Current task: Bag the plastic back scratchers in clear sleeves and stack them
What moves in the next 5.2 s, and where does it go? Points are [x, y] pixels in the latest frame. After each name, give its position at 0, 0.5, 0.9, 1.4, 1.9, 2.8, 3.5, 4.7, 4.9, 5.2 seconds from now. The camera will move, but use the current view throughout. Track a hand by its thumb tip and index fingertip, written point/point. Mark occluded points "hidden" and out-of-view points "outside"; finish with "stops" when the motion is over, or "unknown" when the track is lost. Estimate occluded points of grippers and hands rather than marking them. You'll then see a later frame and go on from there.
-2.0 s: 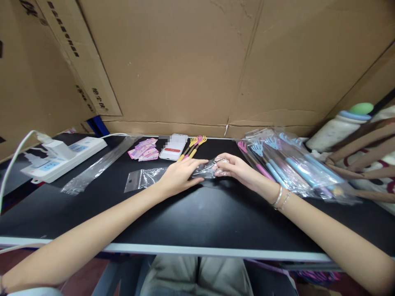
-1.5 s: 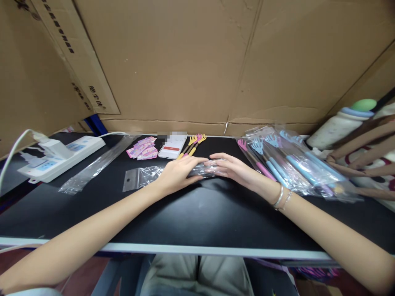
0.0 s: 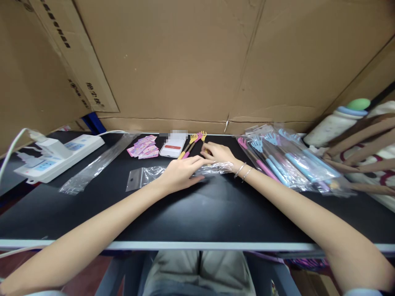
clear plastic sleeve: [179, 173] [179, 173] [178, 170] [178, 169] [176, 170] [178, 171] [178, 173] [188, 173] [192, 175] [190, 178]
yellow back scratcher: [204, 147] [229, 153] [231, 150] [242, 166] [239, 161] [221, 166] [213, 167] [203, 172] stops
left hand: [202, 175]/[212, 163] [202, 175]/[210, 160] [201, 173]/[207, 156] [198, 173]/[204, 154] [197, 175]/[204, 157] [197, 176]/[208, 161] [194, 174]/[206, 160] [203, 169]/[205, 162] [200, 170]/[201, 167] [201, 175]/[201, 171]
right hand: [202, 152]/[204, 154] [229, 156]/[229, 151] [239, 152]/[235, 150] [261, 163]/[252, 164] [259, 161]/[254, 158] [236, 166]/[233, 159] [225, 168]/[223, 163] [219, 173]/[217, 164] stops

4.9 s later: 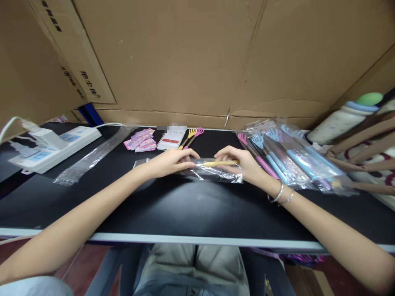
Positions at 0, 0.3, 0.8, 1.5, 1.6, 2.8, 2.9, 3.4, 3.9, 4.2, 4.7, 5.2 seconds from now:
yellow back scratcher: [199, 164] [199, 165] [198, 162] [195, 164] [192, 166] [199, 162] [198, 163] [195, 170] [191, 166] [191, 166] [189, 164] [188, 162]
left hand: [196, 164]/[198, 161] [198, 170]/[199, 165] [197, 162]/[197, 161] [198, 158]/[196, 160] [199, 159]/[197, 161] [199, 166]/[201, 160] [199, 167]/[202, 161] [203, 173]/[206, 164] [200, 167]/[202, 159] [201, 168]/[203, 159] [200, 163]/[201, 157] [198, 162]/[198, 155]
right hand: [217, 166]/[216, 159] [217, 165]/[218, 160] [222, 157]/[222, 155] [218, 159]/[221, 157] [216, 161]/[219, 159] [223, 155]/[226, 153] [222, 156]/[225, 155] [217, 161]/[220, 159] [223, 153]/[227, 149] [224, 152]/[228, 150] [224, 154]/[220, 142] [234, 146]/[223, 140]

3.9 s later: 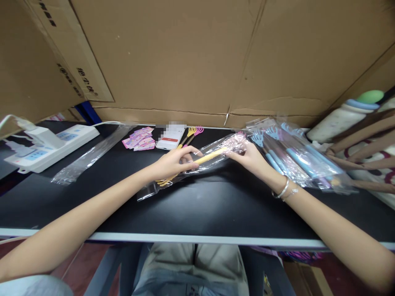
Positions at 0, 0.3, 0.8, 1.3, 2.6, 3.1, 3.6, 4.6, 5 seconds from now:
clear plastic sleeve: [193, 165] [193, 165] [190, 164] [188, 161] [221, 139] [211, 151] [210, 153] stops
yellow back scratcher: [191, 164] [190, 165] [188, 163] [187, 161] [219, 134] [211, 150] stops
left hand: [200, 166]/[201, 158] [201, 167]/[203, 158] [199, 162]/[200, 156] [197, 160]/[197, 153] [216, 133]/[220, 131] [211, 150]/[213, 149] [207, 160]/[210, 156] [206, 174]/[203, 175] [205, 172]/[202, 172]
right hand: [223, 151]/[226, 147] [223, 150]/[227, 149] [223, 153]/[220, 141] [233, 144]/[222, 139] [234, 150]/[228, 142] [215, 166]/[212, 166] [213, 169]/[215, 170] [218, 177]/[217, 176] [217, 178]/[215, 176]

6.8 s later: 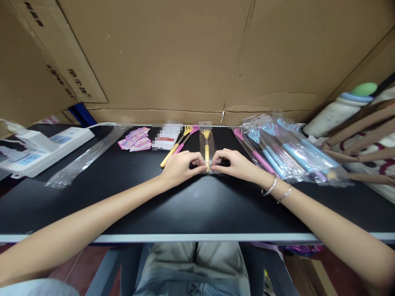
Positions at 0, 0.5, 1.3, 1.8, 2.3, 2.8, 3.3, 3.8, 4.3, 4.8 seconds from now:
left hand: [207, 167]/[201, 168] [206, 166]/[200, 167] [203, 165]/[202, 164] [199, 164]/[200, 168] [201, 164]/[204, 166] [201, 164]/[205, 163] [201, 164]/[204, 162] [201, 165]/[202, 162] stops

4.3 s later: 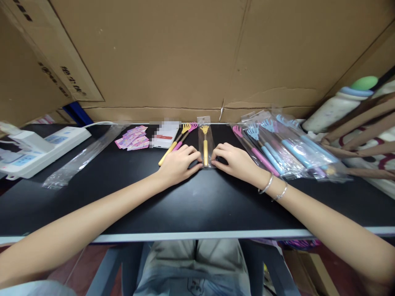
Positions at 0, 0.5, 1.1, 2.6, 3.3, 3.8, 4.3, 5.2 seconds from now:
left hand: [202, 164]/[198, 162] [202, 166]/[199, 162] [204, 166]/[199, 163] [204, 166]/[198, 163] [204, 167]/[198, 163] [203, 168]/[199, 161] [203, 167]/[198, 157] [204, 163]/[204, 157]

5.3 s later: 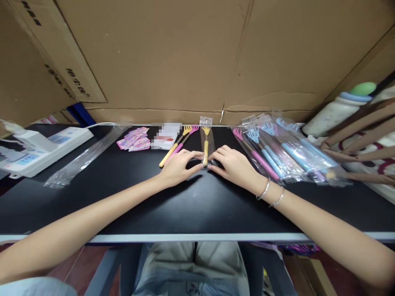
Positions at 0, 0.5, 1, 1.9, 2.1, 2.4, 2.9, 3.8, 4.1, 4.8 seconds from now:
clear plastic sleeve: [207, 144] [204, 146] [203, 146] [204, 146] [206, 146] [209, 146] [209, 144] [209, 130] stops
yellow back scratcher: [206, 144] [203, 147] [202, 147] [200, 144] [202, 145] [205, 144] [205, 142] [207, 134] stops
left hand: [205, 165]/[205, 157] [202, 164]/[202, 155] [203, 162]/[201, 156] [204, 169]/[213, 163] [206, 172]/[214, 173] [208, 171]/[211, 174] [202, 154]/[204, 158] [205, 160]/[198, 156] [204, 160]/[200, 157] [206, 164]/[202, 150]
right hand: [209, 166]/[211, 162] [204, 174]/[206, 168] [204, 173]/[207, 168] [208, 158]/[206, 157] [206, 161]/[210, 157] [208, 160]/[214, 157] [208, 159]/[211, 155] [205, 167]/[205, 156] [207, 159]/[205, 152] [208, 158]/[204, 148]

